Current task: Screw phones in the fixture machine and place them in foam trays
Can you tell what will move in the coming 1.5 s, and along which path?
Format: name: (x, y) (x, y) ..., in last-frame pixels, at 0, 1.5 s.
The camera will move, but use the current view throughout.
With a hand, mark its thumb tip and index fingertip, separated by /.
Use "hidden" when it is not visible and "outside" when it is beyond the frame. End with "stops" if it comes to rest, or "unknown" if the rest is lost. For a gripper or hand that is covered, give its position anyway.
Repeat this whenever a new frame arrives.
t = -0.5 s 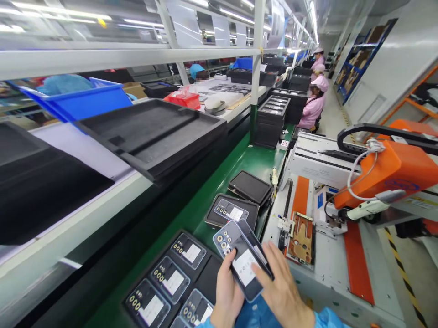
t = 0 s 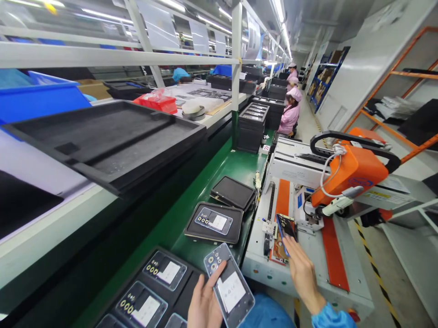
blue phone with open back: (285, 233) (275, 254)
blue phone with open back: (229, 284) (200, 293)
left hand: (204, 276)/(225, 262) (140, 307)/(168, 263)
right hand: (292, 260)/(283, 243) (231, 309)/outside

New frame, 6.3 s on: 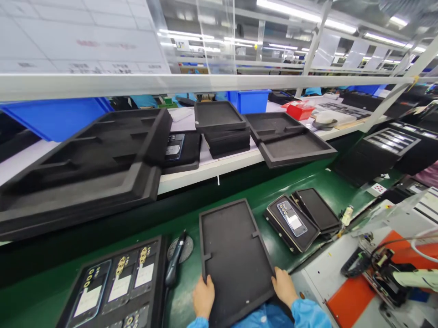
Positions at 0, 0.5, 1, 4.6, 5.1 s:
blue phone with open back: (292, 218) (292, 218) (291, 217) outside outside
blue phone with open back: hidden hidden hidden (295, 265) (303, 254)
large black foam tray: (235, 258) (236, 258) (236, 235) stops
left hand: (206, 275)/(205, 276) (208, 278)/(205, 278) (242, 271)/(240, 262) (283, 246)/(287, 237) (277, 227)/(288, 220)
right hand: (275, 277)/(273, 270) (275, 278)/(273, 274) (297, 236)/(298, 231) outside (326, 288)/(307, 281)

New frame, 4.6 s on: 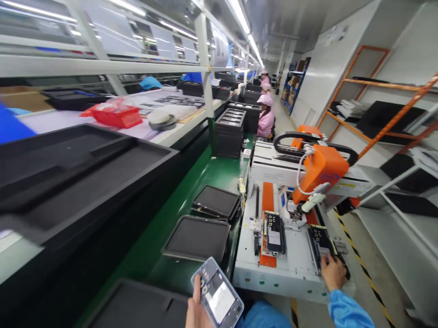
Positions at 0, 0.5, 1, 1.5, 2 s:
blue phone with open back: (322, 246) (310, 258) (310, 258) hidden hidden
blue phone with open back: (217, 294) (203, 297) (186, 311) (181, 318) (178, 326)
left hand: (192, 298)/(196, 275) (138, 327)/(169, 277) outside/(142, 293) outside/(133, 302) outside/(115, 325)
right hand: (325, 257)/(327, 255) (235, 302)/(224, 311) outside stops

